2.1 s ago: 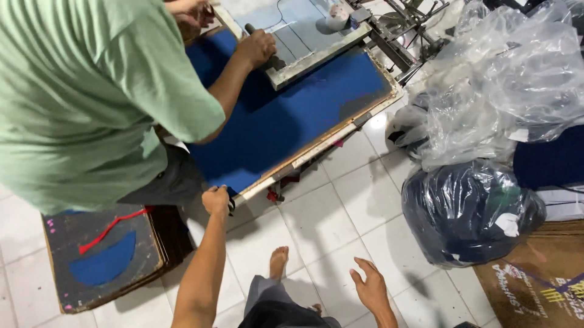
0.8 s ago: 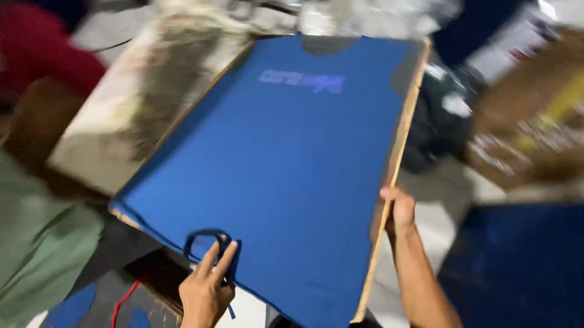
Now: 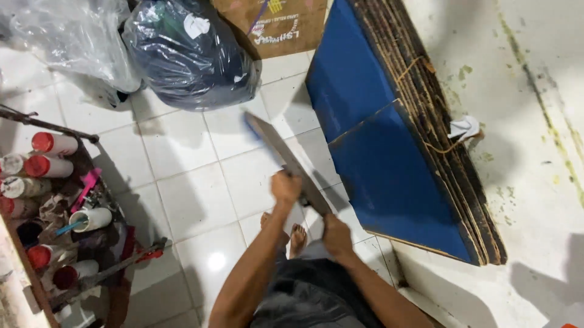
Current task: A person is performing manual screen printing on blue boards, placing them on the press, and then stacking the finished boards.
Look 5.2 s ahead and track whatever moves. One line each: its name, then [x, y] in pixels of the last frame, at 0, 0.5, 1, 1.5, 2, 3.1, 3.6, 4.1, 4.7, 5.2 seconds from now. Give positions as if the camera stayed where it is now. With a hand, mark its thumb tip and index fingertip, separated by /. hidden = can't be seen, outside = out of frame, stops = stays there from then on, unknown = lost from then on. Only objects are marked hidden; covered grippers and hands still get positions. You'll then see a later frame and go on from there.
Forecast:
board with blue fabric: [285, 162] [345, 146] [343, 92] [341, 95] [344, 91] [339, 85] stops
dark fabric strip: [225, 211] [262, 170] [240, 247] [217, 197] [225, 217] [210, 297] [209, 321] outside outside outside
left hand: [295, 174]/[293, 180] [263, 182]/[256, 195] [236, 241]/[240, 251] [219, 199]/[221, 210] [224, 218]/[225, 228] [215, 287]/[211, 297] outside outside outside outside
right hand: [324, 223]/[322, 216] [373, 161]/[380, 167] [370, 95]/[378, 95] [370, 95]/[376, 98] [372, 91]/[380, 90] [341, 247]/[343, 250] [340, 220]/[338, 217] [284, 217]/[288, 214] [246, 221]/[250, 218] [12, 292]/[41, 268]

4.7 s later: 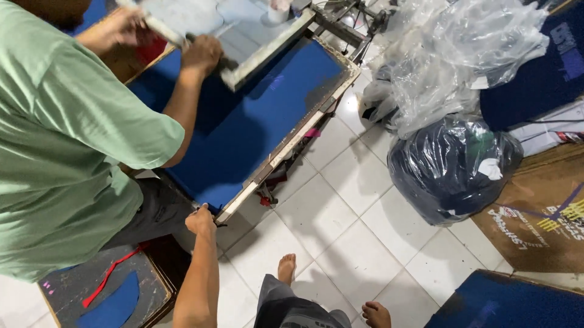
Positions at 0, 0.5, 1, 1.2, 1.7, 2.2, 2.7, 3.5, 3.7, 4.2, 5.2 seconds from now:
board with blue fabric: [246, 118] [232, 106] [311, 170] [371, 214] [469, 324] outside outside outside outside outside hidden
dark fabric strip: [208, 215] [193, 224] [224, 269] [266, 285] outside hidden hidden outside outside outside [268, 278]
left hand: [206, 206]/[203, 212] [190, 207]/[181, 217] [229, 265]/[224, 235] [281, 313]/[302, 285] outside outside outside outside outside outside [265, 280]/[269, 281]
right hand: [363, 304]/[363, 304] [263, 159]/[272, 159] [361, 219]/[370, 216] [451, 281]/[452, 271] outside outside outside outside outside outside [387, 327]/[386, 327]

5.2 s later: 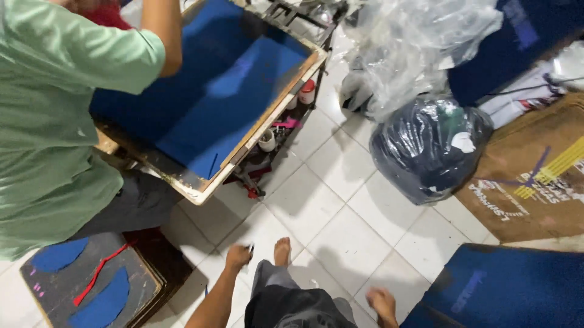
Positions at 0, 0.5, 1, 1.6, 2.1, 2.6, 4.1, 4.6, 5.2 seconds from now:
board with blue fabric: [214, 91] [214, 91] [214, 91] [214, 91] [214, 91] [214, 91] [472, 198] outside [533, 312]
dark fabric strip: [250, 251] [256, 251] [202, 202] [214, 190] [214, 192] [213, 192] hidden hidden hidden
left hand: [247, 252]/[251, 254] [255, 253]/[257, 252] [199, 203]/[192, 201] [203, 181]/[190, 183] [204, 182]/[190, 186] [202, 185]/[194, 184] [437, 265]/[448, 256] outside [422, 269]/[413, 268]
right hand: [367, 289]/[368, 290] [369, 284]/[366, 289] [372, 267]/[376, 265] [352, 262]/[353, 265] [348, 257]/[350, 258] [344, 251]/[347, 251] [411, 283]/[426, 272] outside outside

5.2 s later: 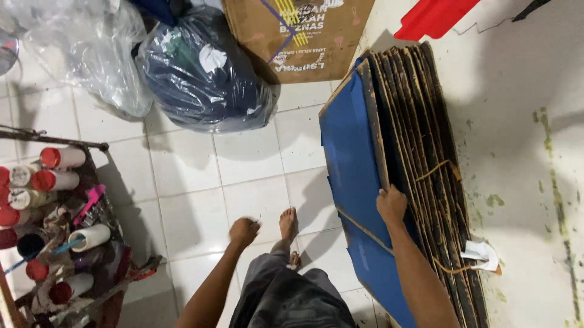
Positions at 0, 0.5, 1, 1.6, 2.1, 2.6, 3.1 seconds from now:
dark fabric strip: hidden [243, 232] [235, 243] [228, 285] outside outside outside
left hand: [261, 224]/[257, 228] [246, 227]/[240, 228] [239, 235]/[236, 241] [227, 281]/[223, 280] outside outside outside
right hand: [382, 191]/[384, 194] [386, 178]/[390, 176] [385, 175]/[389, 178] [358, 224]/[372, 213] outside/[354, 325] [268, 248]/[271, 239] [276, 267]/[284, 260]

